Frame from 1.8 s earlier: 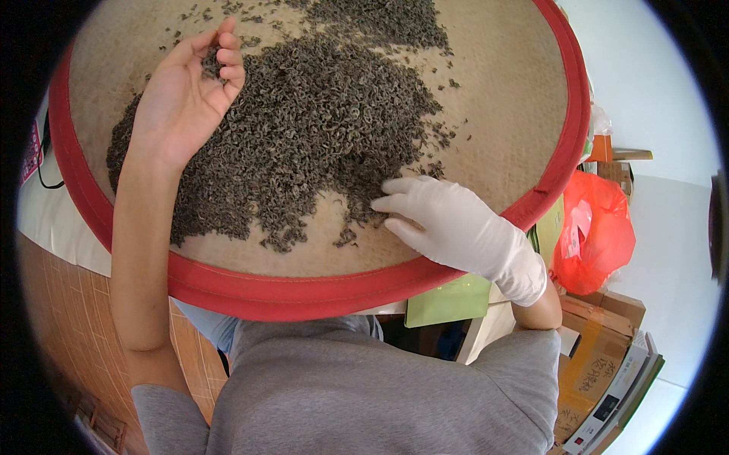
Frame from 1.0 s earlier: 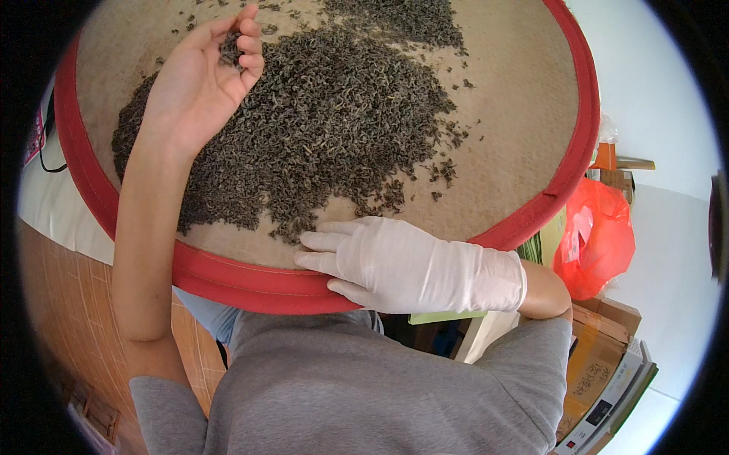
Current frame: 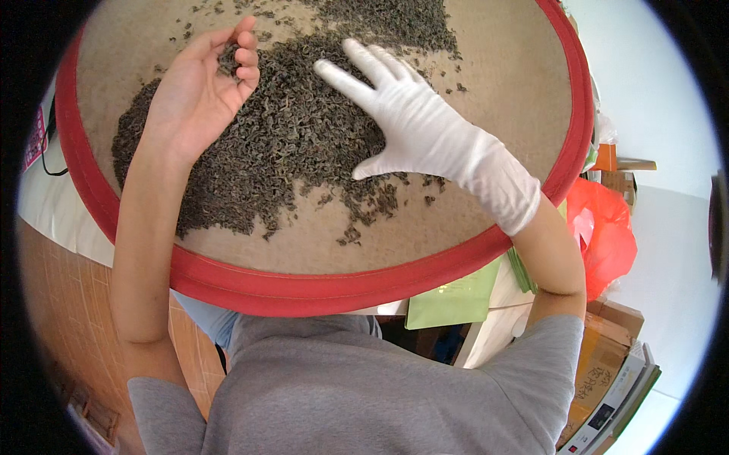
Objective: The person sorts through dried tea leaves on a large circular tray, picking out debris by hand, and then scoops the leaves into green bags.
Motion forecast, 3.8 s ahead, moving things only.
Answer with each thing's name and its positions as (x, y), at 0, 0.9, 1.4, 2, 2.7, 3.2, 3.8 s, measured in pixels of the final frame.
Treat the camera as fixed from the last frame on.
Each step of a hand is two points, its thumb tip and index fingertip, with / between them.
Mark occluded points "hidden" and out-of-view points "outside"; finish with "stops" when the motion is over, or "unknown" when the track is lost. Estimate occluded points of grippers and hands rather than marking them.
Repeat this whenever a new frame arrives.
small handful of dark tea debris: (229, 59) (232, 55) (234, 55) (234, 56) (233, 57) (468, 23) (593, 63)
right hand: (360, 161)/(320, 65) (404, 45)/(381, 29) (435, 78)/(429, 70) (420, 72)/(409, 62) (415, 69)/(402, 64) (586, 118)/(566, 91) (450, 172)/(452, 173)

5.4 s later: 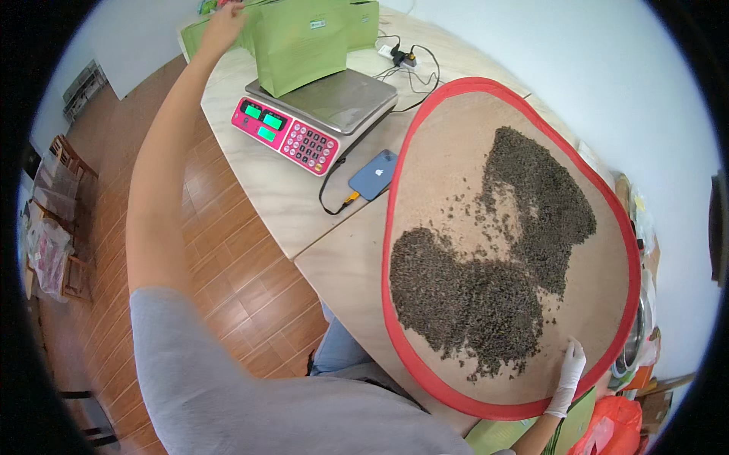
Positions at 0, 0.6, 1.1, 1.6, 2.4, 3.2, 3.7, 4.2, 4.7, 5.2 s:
green foil-lined tea bag: (298, 45) (318, 42) (426, 102) (581, 259) (591, 305) (589, 298) (580, 292) (570, 280) (577, 297) (555, 279)
left hand: (250, 14)/(246, 5) (286, 7)/outside unknown
right hand: (572, 347)/(570, 341) (557, 349)/(556, 351) (537, 336)/(532, 323) (538, 338)/(539, 328) (503, 362)/(494, 370) (504, 333)/(509, 328) (535, 330)/(525, 330) (549, 331)/(533, 322) (512, 348)/(505, 358) (521, 332)/(519, 319)

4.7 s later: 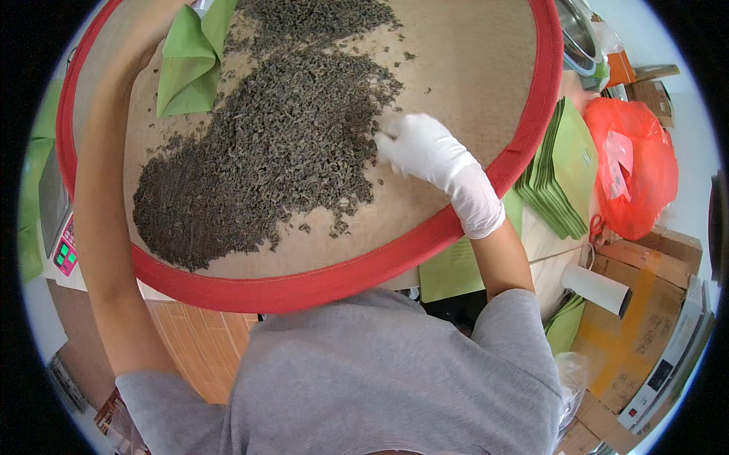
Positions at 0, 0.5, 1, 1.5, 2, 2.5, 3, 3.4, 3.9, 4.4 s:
green foil-lined tea bag: (194, 55) (185, 77) (190, 75) (170, 59) (232, 55) (237, 55) (225, 6) (182, 60) (124, 96) (140, 105)
left hand: outside/(197, 3) (166, 9)/outside (169, 13)/(187, 3) (120, 14)/outside (243, 5)/(237, 14) (301, 35)/(302, 18) (182, 19)/outside (130, 24)/outside unknown
right hand: (375, 140)/(384, 154) (337, 126)/(308, 119) (299, 195)/(225, 144) (286, 157)/(260, 130) (312, 16)/(289, 2) (346, 11)/(329, 7) (266, 33)/(262, 18) (181, 28)/(184, 44) (239, 110)/(223, 82) (316, 208)/(242, 142)

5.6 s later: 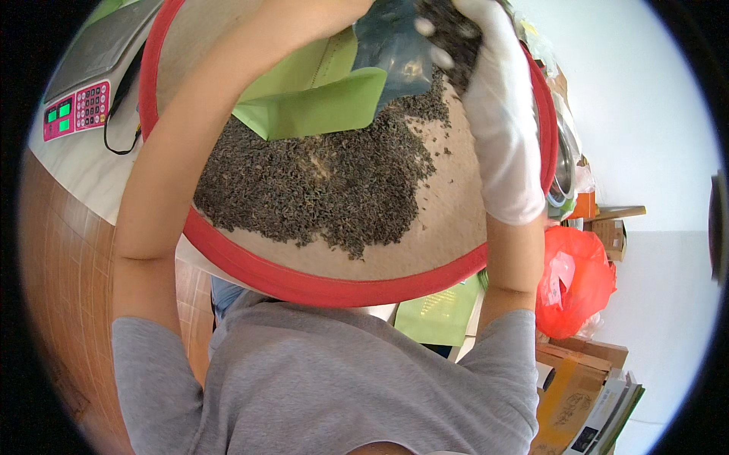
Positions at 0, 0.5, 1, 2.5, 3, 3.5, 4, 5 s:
green foil-lined tea bag: (330, 80) (329, 62) (298, 50) (291, 76) (316, 75) (316, 81) (303, 78) (278, 92)
right hand: outside (467, 42)/(453, 26) (301, 168)/(301, 127) (332, 229)/(303, 195) (444, 91)/(434, 72) (376, 26)/outside (289, 273)/(255, 250) (292, 232)/(261, 214)

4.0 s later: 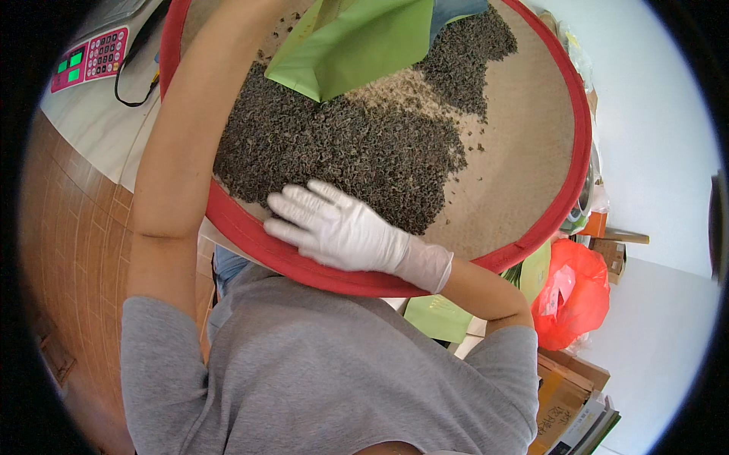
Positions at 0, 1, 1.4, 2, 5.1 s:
green foil-lined tea bag: (355, 43) (323, 54) (312, 58) (311, 49) (296, 39)
right hand: (304, 252)/(270, 225) (311, 208)/(280, 185) (373, 243)/(345, 211) (337, 163)/(347, 92) (354, 161)/(355, 140)

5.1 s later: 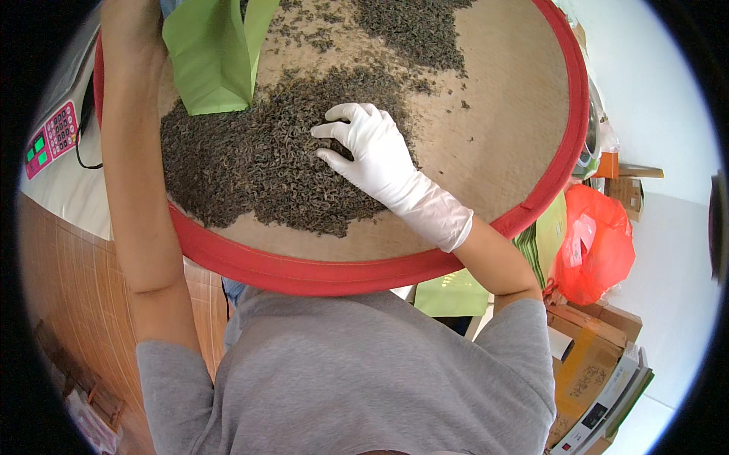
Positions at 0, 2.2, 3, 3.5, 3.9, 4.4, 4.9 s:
green foil-lined tea bag: (216, 55) (227, 40) (219, 11) (218, 33) (219, 53) (217, 58) (211, 63)
right hand: (324, 154)/(319, 133) (348, 85)/(339, 95) (579, 106)/(578, 94) (386, 170)/(394, 141) (405, 172)/(396, 166) (375, 161)/(367, 153) (295, 201)/(254, 120)

